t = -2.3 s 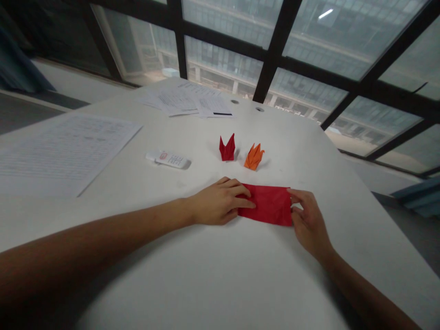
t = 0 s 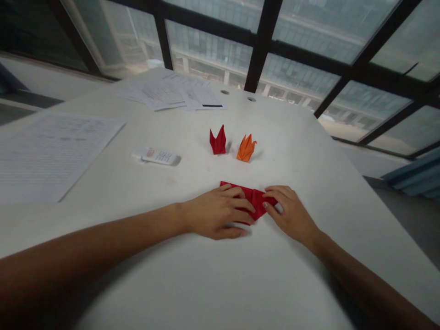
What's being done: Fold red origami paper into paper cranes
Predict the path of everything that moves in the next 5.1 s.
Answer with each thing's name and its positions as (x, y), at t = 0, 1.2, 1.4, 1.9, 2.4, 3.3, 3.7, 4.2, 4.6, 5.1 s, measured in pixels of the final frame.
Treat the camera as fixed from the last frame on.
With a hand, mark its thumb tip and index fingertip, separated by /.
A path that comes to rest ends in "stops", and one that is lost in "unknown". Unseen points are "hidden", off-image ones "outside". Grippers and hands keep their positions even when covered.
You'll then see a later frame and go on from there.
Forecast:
red origami paper sheet: (252, 201) (255, 238) (249, 233) (245, 227) (241, 222) (241, 212) (244, 208) (255, 201) (249, 218) (248, 235)
left hand: (245, 235)/(256, 226) (233, 239)/(244, 229) (229, 242)/(238, 232) (233, 243)/(234, 235) (237, 246)/(242, 226) (225, 226)/(238, 217) (232, 217)/(228, 184) (234, 215)/(227, 192) (244, 241)/(236, 229) (244, 245)/(238, 238)
right hand: (266, 204)/(263, 199) (297, 207)/(285, 195) (290, 245)/(277, 235) (276, 244)/(263, 242) (252, 220)/(243, 215) (253, 219)/(252, 203) (254, 222)/(261, 200) (257, 209)/(256, 214) (252, 237)/(238, 236) (251, 233)/(249, 245)

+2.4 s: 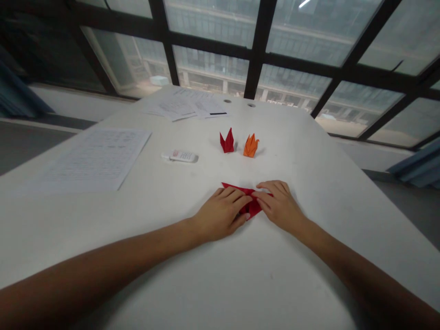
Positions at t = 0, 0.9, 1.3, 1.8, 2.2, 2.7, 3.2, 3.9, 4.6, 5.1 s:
red origami paper sheet: (250, 201) (250, 193) (252, 188) (260, 182) (256, 192) (256, 204) (257, 203) (255, 201) (250, 193) (252, 200)
left hand: (249, 217)/(251, 203) (238, 204)/(247, 197) (243, 194)/(238, 172) (245, 192)/(238, 175) (254, 207)/(247, 201) (254, 209)/(249, 207) (251, 207)/(255, 195) (251, 206)/(251, 194) (238, 202)/(249, 203) (244, 203)/(247, 201)
right hand: (259, 199)/(251, 197) (259, 199)/(258, 187) (260, 196)/(265, 181) (262, 187)/(262, 192) (259, 203)/(249, 205) (259, 202)/(258, 213) (258, 199)/(255, 209) (256, 202)/(251, 205) (261, 199)/(264, 191) (263, 196)/(261, 196)

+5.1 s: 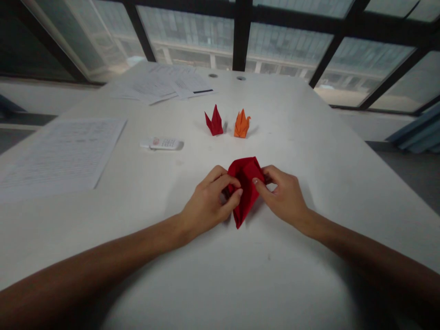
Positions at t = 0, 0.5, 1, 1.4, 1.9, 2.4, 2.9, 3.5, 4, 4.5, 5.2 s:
left hand: (237, 190)/(239, 188) (219, 183)/(228, 176) (225, 189)/(235, 171) (230, 193)/(236, 178) (233, 193)/(239, 170) (234, 192)/(237, 167) (235, 199)/(243, 177) (235, 193)/(241, 171) (235, 193)/(240, 176) (234, 193)/(240, 176) (235, 198)/(243, 194)
right hand: (257, 180)/(255, 180) (270, 182)/(260, 184) (261, 187)/(252, 187) (265, 193)/(259, 196) (247, 199)/(239, 184) (247, 196)/(240, 185) (250, 191)/(243, 184) (256, 185)/(250, 181) (260, 177)/(265, 185) (260, 188)/(251, 187) (252, 186)/(252, 179)

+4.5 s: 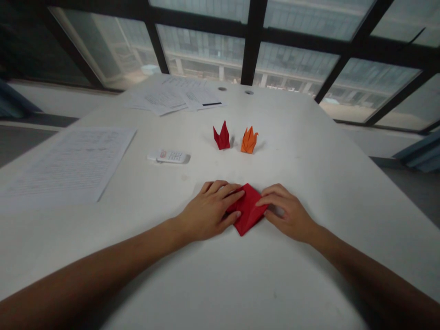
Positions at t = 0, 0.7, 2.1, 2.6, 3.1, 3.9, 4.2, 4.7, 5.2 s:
red origami paper sheet: (246, 208) (246, 210) (247, 207) (246, 208) (245, 204) (244, 218) (245, 225) stops
left hand: (240, 214)/(246, 195) (240, 219)/(248, 214) (233, 204)/(240, 207) (239, 207)/(244, 193) (238, 207)/(242, 184) (236, 211)/(248, 194) (241, 211)/(249, 211) (238, 210)/(248, 190) (238, 211)/(247, 184)
right hand: (266, 209)/(258, 209) (258, 206)/(258, 198) (252, 226)/(249, 208) (251, 234)/(242, 224) (250, 238)/(243, 224) (251, 247)/(245, 234) (255, 235)/(249, 224) (255, 223)/(249, 217) (248, 231)/(244, 213)

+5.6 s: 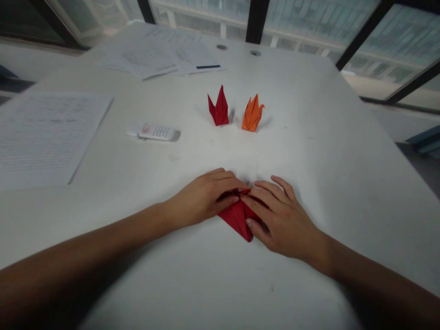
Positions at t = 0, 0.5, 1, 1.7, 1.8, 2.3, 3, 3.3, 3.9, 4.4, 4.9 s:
red origami paper sheet: (241, 212) (247, 216) (243, 215) (242, 210) (243, 211) (248, 224) (252, 223) (252, 222) (253, 223) (250, 214) (248, 211)
left hand: (238, 198)/(247, 192) (243, 210)/(241, 207) (233, 197)/(234, 198) (229, 191)/(244, 175) (228, 191)/(247, 183) (240, 211)/(228, 210) (239, 216)/(242, 214) (245, 256)/(233, 228) (243, 239)/(234, 234) (240, 218)/(230, 221) (239, 200)/(220, 202)
right hand: (249, 220)/(240, 200) (248, 214)/(247, 203) (251, 208)/(249, 203) (251, 218)/(253, 197) (256, 213)/(254, 193) (260, 210)/(261, 205) (272, 203)/(262, 205) (269, 199)/(260, 202) (264, 194)/(258, 202) (275, 189)/(259, 183) (274, 194)/(260, 179)

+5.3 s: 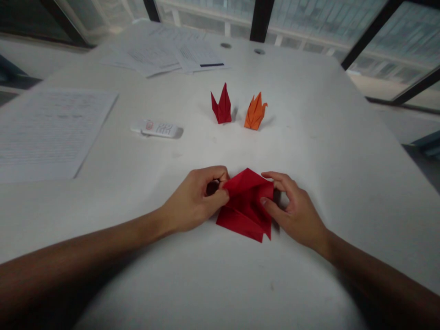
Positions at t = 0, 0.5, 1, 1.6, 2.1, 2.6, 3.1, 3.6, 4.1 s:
red origami paper sheet: (246, 204) (247, 206) (239, 207) (239, 203) (238, 199) (238, 196) (239, 203) (246, 208) (244, 211)
left hand: (229, 194)/(217, 195) (240, 190)/(235, 191) (236, 183)/(237, 172) (240, 175)/(234, 177) (237, 165)/(237, 168) (235, 173)/(230, 163) (230, 183)/(238, 173) (227, 213)/(234, 208) (232, 193)/(228, 199)
right hand: (265, 200)/(262, 175) (261, 201)/(257, 182) (258, 209)/(252, 200) (260, 206)/(254, 201) (261, 207)/(253, 189) (255, 214)/(245, 201) (252, 232)/(245, 224) (259, 221)/(243, 205) (249, 227)/(259, 232)

